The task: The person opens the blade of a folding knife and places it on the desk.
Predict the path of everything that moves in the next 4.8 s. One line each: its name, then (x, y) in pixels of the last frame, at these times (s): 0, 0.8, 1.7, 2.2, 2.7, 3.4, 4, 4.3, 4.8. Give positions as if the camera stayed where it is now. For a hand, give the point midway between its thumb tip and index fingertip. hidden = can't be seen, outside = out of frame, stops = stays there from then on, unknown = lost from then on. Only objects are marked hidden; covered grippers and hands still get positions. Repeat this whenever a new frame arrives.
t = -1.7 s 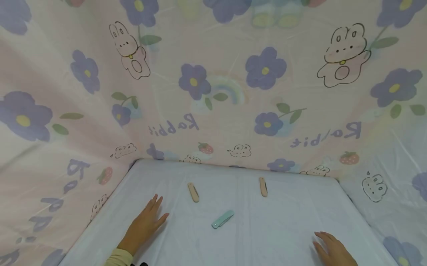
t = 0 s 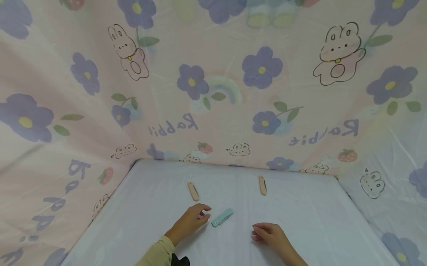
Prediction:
mint green folding knife: (222, 217) (222, 217) (229, 215) (232, 217) (232, 220) (233, 222) stops
left hand: (212, 214) (226, 214) (233, 213) (236, 209) (235, 212) (236, 213) stops
right hand: (256, 229) (237, 224) (236, 218) (239, 213) (238, 216) (239, 217) (239, 220) (240, 220) (242, 219)

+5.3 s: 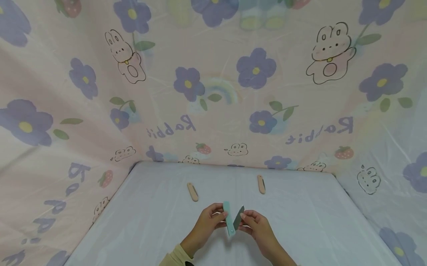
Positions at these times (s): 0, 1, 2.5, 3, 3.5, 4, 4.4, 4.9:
mint green folding knife: (230, 222) (231, 219) (233, 206) (234, 204) (235, 204) (233, 198) (233, 192) (230, 187)
left hand: (229, 211) (224, 207) (218, 202) (219, 201) (220, 200) (220, 197) (220, 190) (220, 185)
right hand: (243, 216) (249, 212) (253, 208) (253, 209) (254, 210) (253, 204) (252, 195) (247, 190)

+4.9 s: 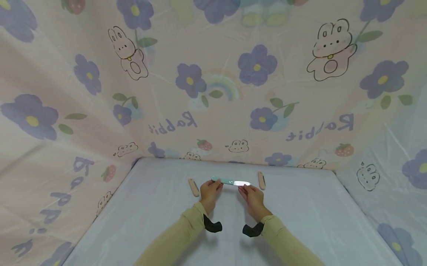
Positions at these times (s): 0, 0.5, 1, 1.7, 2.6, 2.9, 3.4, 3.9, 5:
pale pink folding knife: (193, 188) (193, 188) (193, 188) (193, 188) (193, 188) (193, 188) (193, 188) (197, 186) (203, 189)
left hand: (221, 181) (221, 180) (222, 181) (221, 181) (214, 175) (198, 175) (191, 186) (195, 188) (203, 187)
right hand: (247, 186) (245, 183) (245, 184) (246, 183) (237, 181) (227, 183) (208, 186) stops

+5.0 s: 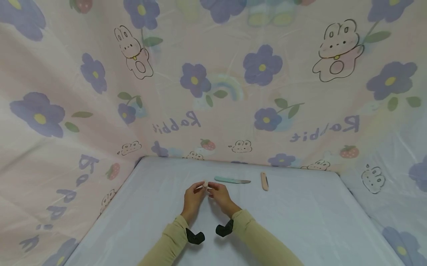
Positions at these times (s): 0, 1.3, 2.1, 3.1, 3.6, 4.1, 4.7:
pale pink folding knife: (206, 188) (221, 201) (224, 206) (226, 206) (226, 207) (228, 207) (229, 210)
left hand: (206, 186) (222, 190) (227, 195) stops
right hand: (210, 187) (226, 196) (230, 201) (233, 202) (234, 203) (236, 203) (239, 204)

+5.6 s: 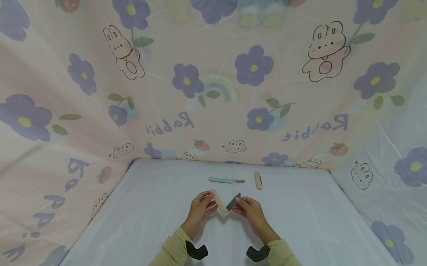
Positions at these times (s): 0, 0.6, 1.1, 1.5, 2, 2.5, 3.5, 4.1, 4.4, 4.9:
pale pink folding knife: (223, 209) (224, 205) (224, 202) (224, 200) (224, 199) (225, 198) (227, 194) (227, 191) stops
right hand: (239, 202) (241, 199) (241, 199) (242, 199) (242, 201) (243, 203) (246, 199) (244, 195) stops

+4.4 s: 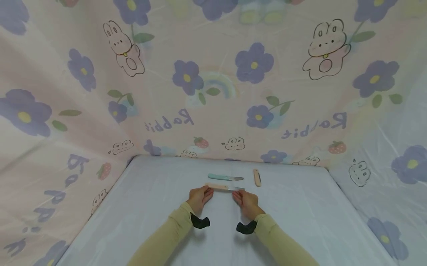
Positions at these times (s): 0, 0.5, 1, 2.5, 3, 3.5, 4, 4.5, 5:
left hand: (209, 188) (210, 187) (210, 186) (209, 181) (226, 173) (248, 175) (257, 181) stops
right hand: (242, 191) (242, 190) (243, 190) (248, 186) (265, 175) (269, 176) (265, 180) (263, 181) (262, 183)

